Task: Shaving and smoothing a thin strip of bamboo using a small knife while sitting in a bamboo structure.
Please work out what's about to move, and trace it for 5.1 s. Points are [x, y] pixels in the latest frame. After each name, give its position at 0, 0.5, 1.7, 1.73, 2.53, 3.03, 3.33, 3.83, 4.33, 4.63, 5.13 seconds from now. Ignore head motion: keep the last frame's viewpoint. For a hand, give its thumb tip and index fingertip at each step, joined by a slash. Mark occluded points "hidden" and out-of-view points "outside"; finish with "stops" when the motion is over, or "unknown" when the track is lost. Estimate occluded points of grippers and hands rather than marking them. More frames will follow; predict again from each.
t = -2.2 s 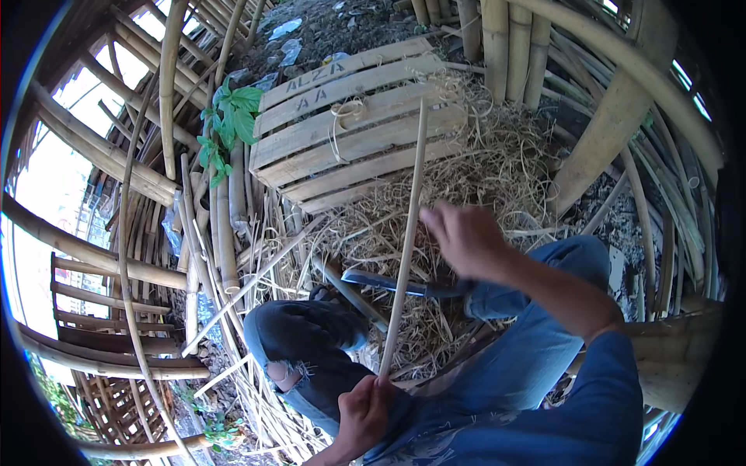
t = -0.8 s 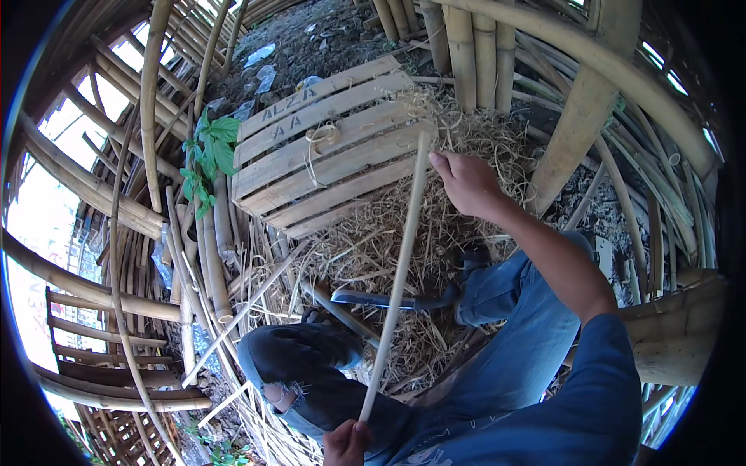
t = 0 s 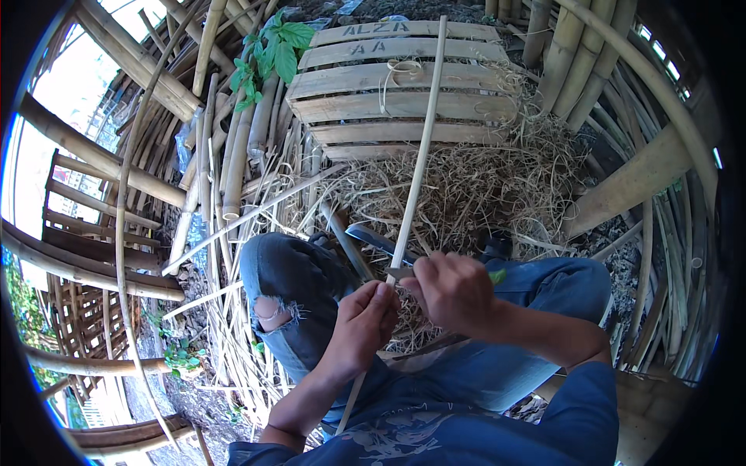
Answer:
long thin bamboo strip: [408, 224] [407, 220] [411, 226] [413, 226] [413, 233] [422, 230] [435, 233] [435, 240] [432, 244] [430, 226] [413, 226]
small green-handled knife: [402, 273] [403, 263] [417, 240] [410, 254] [429, 220] [457, 177] [474, 158] [501, 143] [469, 187] [445, 218] [400, 272]
left hand: [386, 282]/[398, 304] [387, 277]/[397, 300] [390, 283]/[398, 307] [390, 286]/[398, 308] [387, 299]/[393, 322] [381, 319]/[385, 341] [378, 337]/[380, 358] [363, 354]/[364, 372] [351, 359]/[350, 377] [348, 358]/[349, 373] [376, 306]/[383, 316]
right hand: [409, 281]/[430, 278] [408, 269]/[433, 269] [421, 237]/[445, 237] [420, 242]/[443, 241] [427, 231]/[451, 235] [448, 193]/[469, 203] [459, 183]/[476, 195] [488, 160]/[497, 176] [497, 154]/[501, 161] [526, 136]/[526, 149] [408, 277]/[415, 290]

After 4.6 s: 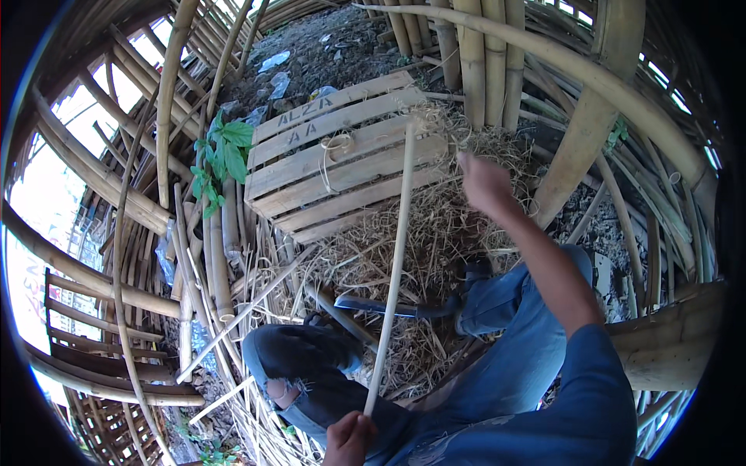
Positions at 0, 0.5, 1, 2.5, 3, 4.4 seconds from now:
long thin bamboo strip: [395, 277] [376, 284] [391, 291] [397, 286] [394, 291] [398, 293]
small green-handled knife: [399, 267] [376, 326] [392, 328] [400, 295] [401, 263] hidden
left hand: [362, 411]/[369, 425] [367, 360]/[377, 367] [377, 363]/[385, 373] [385, 375]/[388, 379] [384, 381]/[383, 383] [382, 392]/[384, 398]
right hand: [452, 164]/[458, 175] [384, 327]/[395, 336] [398, 328]/[404, 339] [409, 302]/[407, 308] [414, 285]/[408, 285] [417, 272]/[416, 278]

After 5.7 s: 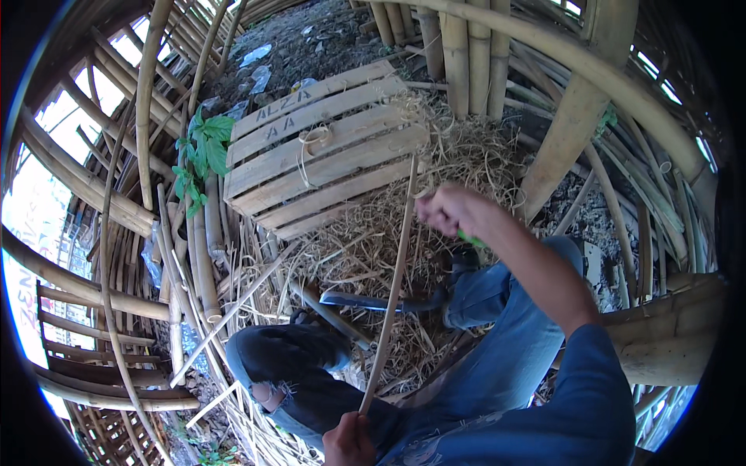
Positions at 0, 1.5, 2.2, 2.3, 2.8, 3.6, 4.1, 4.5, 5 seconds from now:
long thin bamboo strip: [394, 297] [391, 291] [375, 276] [345, 273] [280, 292] [235, 210] [260, 203] [278, 194] [280, 194]
small green-handled knife: [424, 196] hidden [471, 163] [471, 158] [446, 281] [252, 192] [279, 212] [292, 208] [294, 184]
left hand: [364, 421]/[365, 418] [355, 415]/[362, 432] [348, 411]/[356, 427] [339, 400]/[349, 415] [289, 336]/[310, 348] [236, 221]/[267, 227] [264, 217]/[276, 231] [280, 211]/[292, 224] [281, 211]/[295, 227]
right hand: [422, 209]/[430, 218] [423, 170]/[422, 180] [454, 142]/[451, 165] [467, 141]/[459, 167] [443, 288]/[443, 308] [262, 193]/[288, 191] [293, 209]/[312, 195] [305, 204]/[325, 192] [310, 191]/[329, 190]

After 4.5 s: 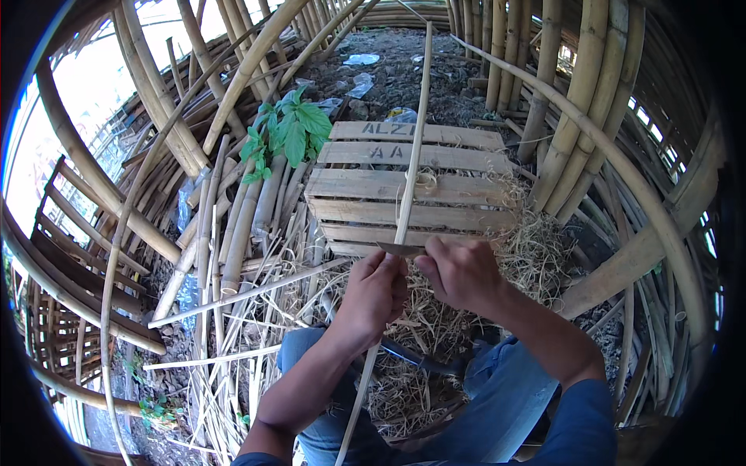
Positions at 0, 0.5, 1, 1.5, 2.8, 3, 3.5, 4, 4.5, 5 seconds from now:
long thin bamboo strip: [401, 233] [404, 234] [418, 251] [421, 259] [394, 249] [390, 248] [386, 248] [391, 248] [395, 253] [406, 261]
small green-handled knife: [402, 249] [416, 229] [406, 267] [414, 280] [407, 257] [407, 243] [405, 232] [406, 239] [421, 226] [437, 213]
left hand: [395, 248]/[403, 268] [396, 250]/[405, 271] [405, 272]/[412, 287] [407, 278]/[411, 295] [384, 271]/[394, 294] [382, 265]/[392, 291] [379, 260]/[392, 288] [382, 267]/[393, 291] [384, 279]/[395, 304] [389, 289]/[396, 315]
right hand: [420, 253]/[437, 248] [432, 244]/[441, 248] [421, 272]/[416, 288] [427, 278]/[434, 299] [411, 268]/[427, 273] [407, 256]/[426, 261] [405, 243]/[425, 248] [407, 252]/[423, 253] [457, 225]/[457, 236] [433, 233]/[445, 238]

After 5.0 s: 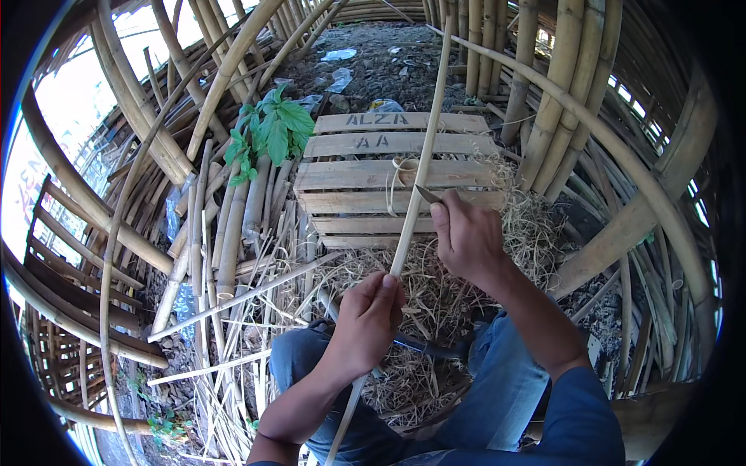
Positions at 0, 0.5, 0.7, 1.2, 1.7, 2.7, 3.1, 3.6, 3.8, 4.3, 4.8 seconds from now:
long thin bamboo strip: [403, 245] [412, 248] [414, 249] [416, 247] [433, 251] [421, 246] [422, 244] [434, 249] [430, 241] [441, 245] [449, 246]
small green-handled knife: [429, 196] [433, 209] [435, 215] [444, 206] [475, 167] [449, 189] [443, 209] [471, 167] [452, 202] [472, 180] [494, 157]
left hand: [389, 274]/[398, 300] [391, 291]/[399, 317] [392, 295]/[400, 322] [396, 297]/[402, 322] [403, 309]/[409, 334] [396, 301]/[400, 324] [399, 303]/[402, 326] [406, 310]/[409, 332] [403, 309]/[405, 329] [410, 323]/[411, 344] [407, 325]/[410, 349]
right hand: [427, 215]/[439, 220] [447, 212]/[452, 219] [449, 211]/[452, 222] [455, 209]/[455, 217] [475, 186]/[474, 198] [457, 202]/[461, 208] [455, 209]/[458, 215] [469, 189]/[471, 199] [459, 208]/[464, 219] [482, 181]/[479, 195] [496, 174]/[490, 185]

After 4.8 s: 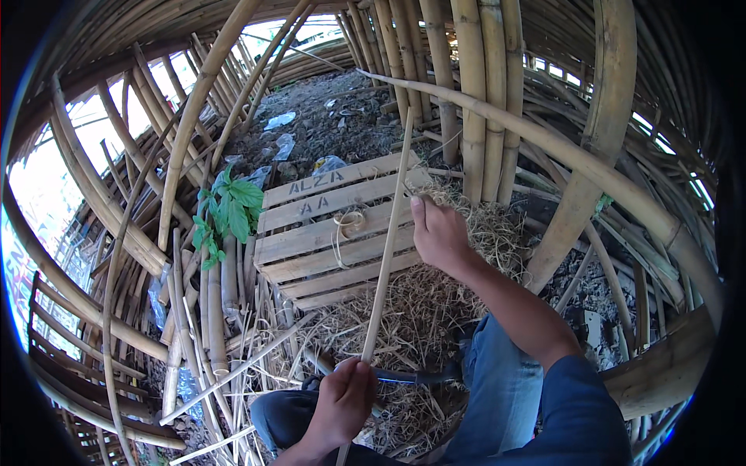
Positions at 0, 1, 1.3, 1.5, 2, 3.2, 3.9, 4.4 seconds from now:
long thin bamboo strip: [382, 287] [388, 294] [392, 296] [395, 298] [410, 299] [356, 324] [370, 317] [364, 312]
small green-handled knife: [410, 192] [414, 202] [425, 192] [429, 186] [451, 172] [353, 348] [366, 357] hidden
right hand: [414, 208]/[415, 218] [419, 205]/[423, 216] [428, 193]/[430, 202] [440, 185]/[441, 197] [453, 174]/[456, 185] [363, 348]/[374, 364] [373, 353]/[387, 365] [391, 300]/[395, 313]

